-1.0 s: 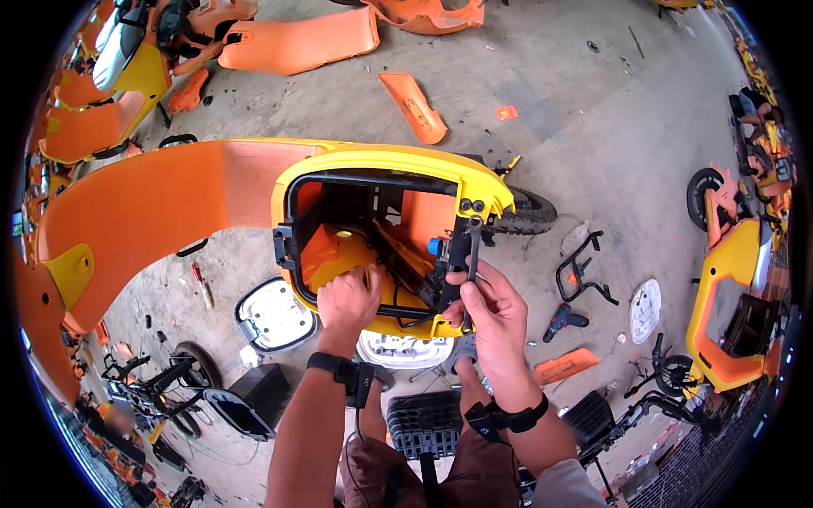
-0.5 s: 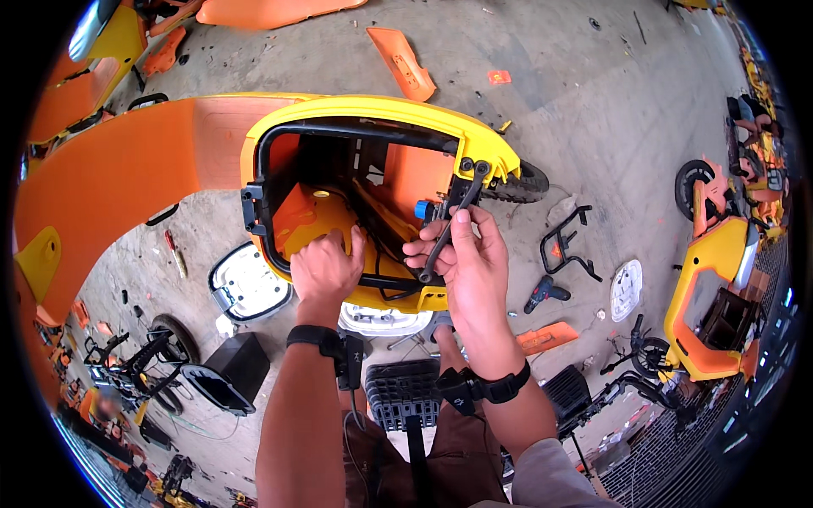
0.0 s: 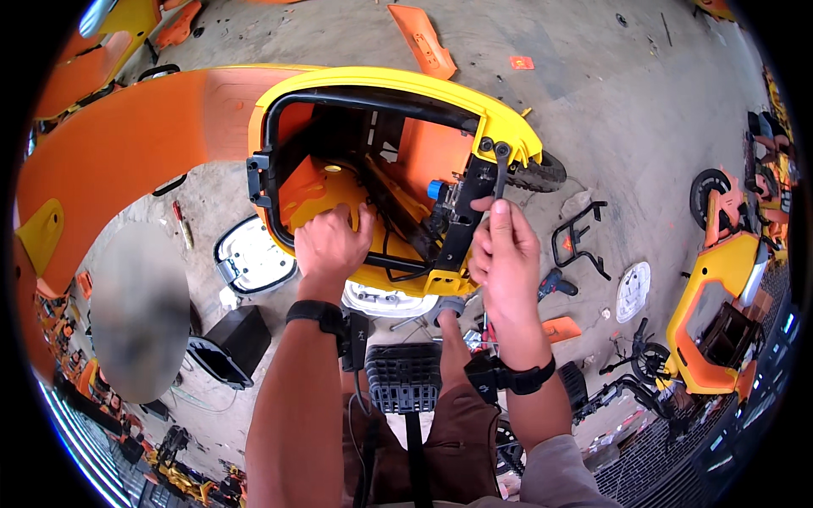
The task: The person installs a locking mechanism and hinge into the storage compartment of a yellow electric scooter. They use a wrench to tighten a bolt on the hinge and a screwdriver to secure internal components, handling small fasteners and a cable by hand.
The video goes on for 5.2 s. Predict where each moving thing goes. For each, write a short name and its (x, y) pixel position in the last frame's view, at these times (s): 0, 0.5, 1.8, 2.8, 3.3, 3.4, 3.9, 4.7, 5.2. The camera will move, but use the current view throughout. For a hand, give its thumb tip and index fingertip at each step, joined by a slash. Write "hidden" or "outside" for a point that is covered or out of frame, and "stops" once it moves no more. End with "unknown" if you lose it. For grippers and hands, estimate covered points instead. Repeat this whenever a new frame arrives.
dark metal wrench: (498, 197) (579, 177) (516, 236) (490, 216) (488, 208) (488, 211) (511, 207) (565, 117) (533, 162)
left hand: (362, 206)/(345, 227) (366, 205)/(359, 224) (381, 200)/(372, 218) (363, 214)/(352, 220) (364, 215)/(353, 219) (363, 215)/(352, 221) stops
right hand: (501, 201)/(476, 210) (598, 199)/(586, 191) (505, 250)/(496, 242) (490, 227)/(470, 225) (489, 217)/(470, 216) (489, 217)/(469, 218) (507, 220)/(501, 225) (611, 99)/(602, 89) (518, 165)/(525, 151)

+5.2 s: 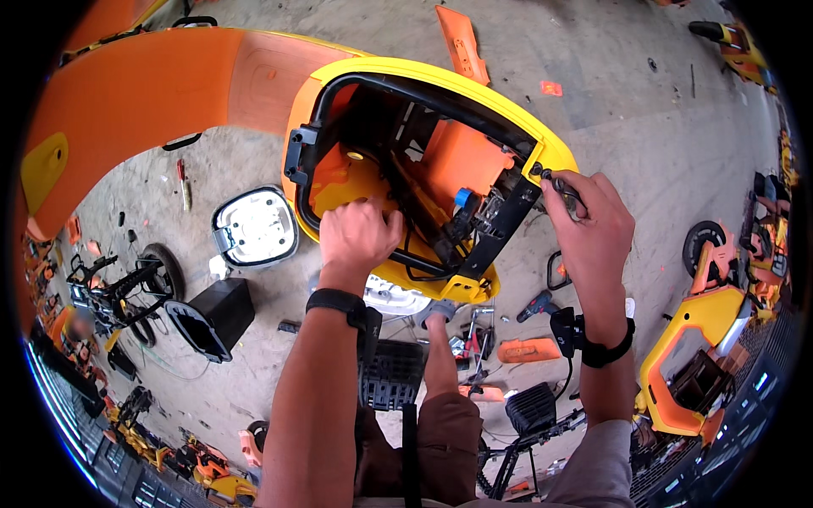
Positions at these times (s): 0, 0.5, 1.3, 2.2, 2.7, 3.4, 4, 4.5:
dark metal wrench: (567, 192) (566, 184) (566, 181) (575, 176) (600, 202) (453, 362) (371, 336) (397, 375)
left hand: (390, 212)/(372, 218) (391, 211)/(373, 217) (389, 210)/(372, 218) (392, 197)/(376, 200) (328, 316)/(333, 321) (398, 360)/(410, 338) (374, 346)/(377, 327) (415, 376)/(429, 378)
right hand: (553, 192)/(561, 180) (552, 188)/(557, 175) (554, 188)/(560, 175) (553, 175)/(563, 161) (601, 161)/(589, 143) (485, 366)/(454, 351) (360, 345)/(355, 318) (557, 354)/(545, 324)

